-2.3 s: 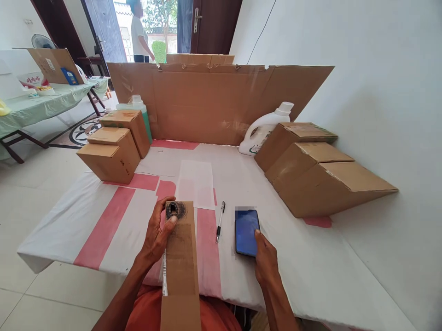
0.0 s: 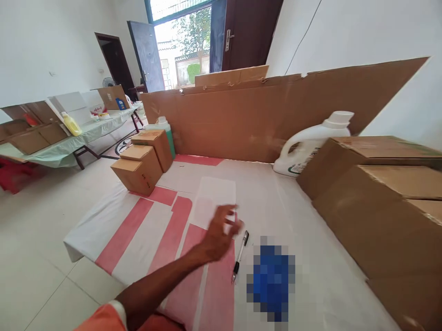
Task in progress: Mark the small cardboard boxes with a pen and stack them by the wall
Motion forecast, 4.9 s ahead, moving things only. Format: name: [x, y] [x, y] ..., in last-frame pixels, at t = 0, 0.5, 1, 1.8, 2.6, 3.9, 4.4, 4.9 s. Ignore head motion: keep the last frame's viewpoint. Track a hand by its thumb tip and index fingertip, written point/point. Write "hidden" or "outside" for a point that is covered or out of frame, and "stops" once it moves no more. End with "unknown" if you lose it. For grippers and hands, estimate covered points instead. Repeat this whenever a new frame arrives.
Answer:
flat cardboard box with printed text: [133, 177] [134, 178] [190, 204] [201, 245] [193, 276] [189, 303] [187, 312] [191, 310]
black and clear pen: [240, 257] [240, 257] [240, 257] [240, 257] [240, 257] [242, 247] [223, 289] [210, 288]
left hand: [240, 220]/[239, 208] [124, 169]/[124, 169] [163, 212]/[171, 212] [152, 253]/[167, 234] [169, 249]/[172, 231] [172, 270]/[167, 234] [179, 281]/[175, 235] [179, 285]/[175, 234]

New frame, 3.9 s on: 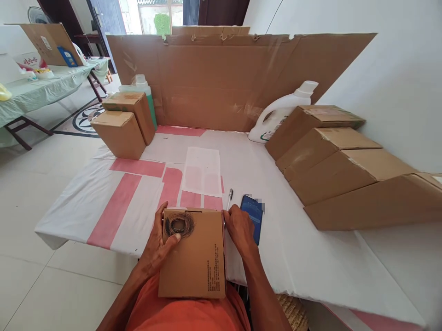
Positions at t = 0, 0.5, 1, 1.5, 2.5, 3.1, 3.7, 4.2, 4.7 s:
flat cardboard box with printed text: [193, 253] [189, 259] [191, 259] [192, 260] [196, 259] [194, 258] [211, 255] [173, 261] [195, 250]
black and clear pen: [229, 202] [229, 233] [215, 236] [236, 218] [218, 194] stops
dark smartphone: [252, 217] [252, 217] [252, 217] [252, 217] [247, 212] [264, 234] [233, 244] [202, 253] [246, 214]
left hand: [178, 231]/[165, 203] [186, 238]/[173, 202] [186, 242]/[174, 202] [189, 243]/[175, 201] [184, 235]/[167, 202] [182, 236]/[166, 203] [179, 251]/[173, 206] [185, 242]/[169, 203] [180, 232]/[167, 204]
right hand: [224, 212]/[224, 216] [211, 225]/[206, 223] [192, 232]/[188, 235] [209, 211]/[206, 217] [232, 215]/[245, 213] [252, 234]/[247, 224] unknown

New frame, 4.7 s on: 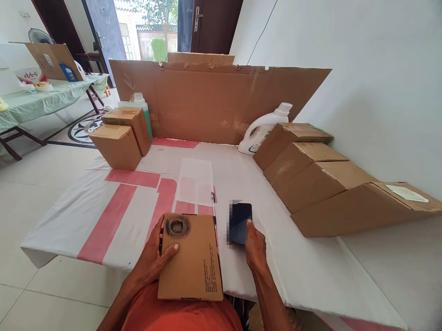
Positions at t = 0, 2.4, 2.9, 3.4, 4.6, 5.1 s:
flat cardboard box with printed text: [190, 257] [352, 241] stops
taped cardboard box with torn corner: [115, 146] [115, 146] [119, 149] [164, 175] [183, 206] [175, 248]
left hand: [177, 240]/[164, 213] [224, 185]/[208, 164] [89, 143]/[111, 145] [138, 187]/[144, 181] [159, 233]/[152, 206] [142, 214]/[156, 209]

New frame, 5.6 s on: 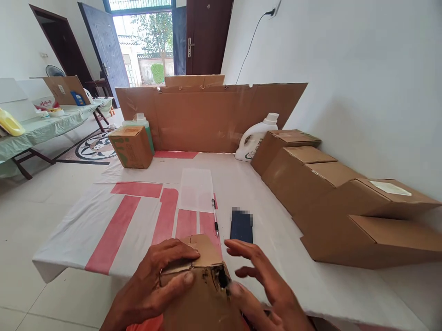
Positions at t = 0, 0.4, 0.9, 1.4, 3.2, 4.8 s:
taped cardboard box with torn corner: [197, 290] [200, 279] [210, 284] [205, 291] [191, 297] [196, 300]
left hand: [182, 273]/[191, 252] [198, 269]/[204, 252] [206, 263]/[209, 262] [202, 283]/[205, 259] [193, 256]/[204, 257] [195, 254]/[201, 256]

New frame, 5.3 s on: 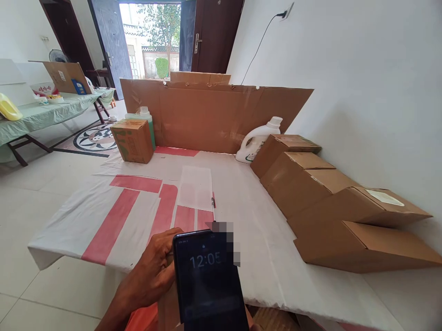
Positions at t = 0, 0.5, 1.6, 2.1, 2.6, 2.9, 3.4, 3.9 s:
taped cardboard box with torn corner: [169, 308] [196, 290] [204, 257] [185, 238] [318, 290] outside [434, 298] hidden
dark smartphone: hidden [272, 252] [230, 213] stops
left hand: [189, 251]/[184, 273] [192, 244]/[200, 248] [172, 231]/[184, 234] [154, 239]/[153, 224] [261, 284]/[249, 237] [413, 313]/[377, 265] [391, 309]/[348, 247] [161, 168]/[157, 166]

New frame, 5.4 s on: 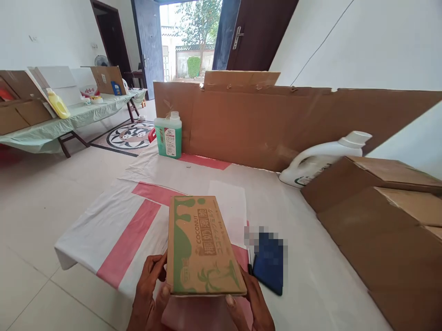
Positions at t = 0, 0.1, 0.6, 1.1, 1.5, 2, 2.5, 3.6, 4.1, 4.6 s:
cardboard box with green coconut print: [202, 246] [205, 264] outside outside outside outside outside outside outside outside
black and clear pen: [249, 257] [249, 257] [249, 257] hidden hidden hidden hidden [252, 241] [349, 285] outside
left hand: [166, 281]/[173, 253] [165, 295]/[174, 264] [147, 311]/[161, 266] [167, 269]/[179, 241] [151, 238]/[154, 218] [186, 238]/[194, 230] [192, 238]/[194, 228] [185, 263]/[189, 249] [205, 313]/[205, 253] [198, 323]/[198, 258]
right hand: [231, 288]/[232, 263] [237, 304]/[237, 270] outside/[269, 280] [280, 280]/[251, 282] [232, 241]/[226, 261] [231, 248]/[231, 224] [221, 244]/[217, 243] [244, 242]/[246, 248] [317, 262]/[318, 267] outside/[222, 321]

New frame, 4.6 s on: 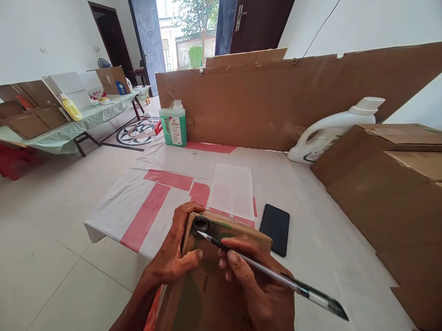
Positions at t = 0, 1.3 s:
cardboard box with green coconut print: [214, 276] [213, 266]
black and clear pen: [271, 274] [240, 202]
left hand: [204, 252]/[204, 211] [193, 240]/[190, 207]
right hand: [229, 250]/[222, 244] [231, 212]/[236, 210]

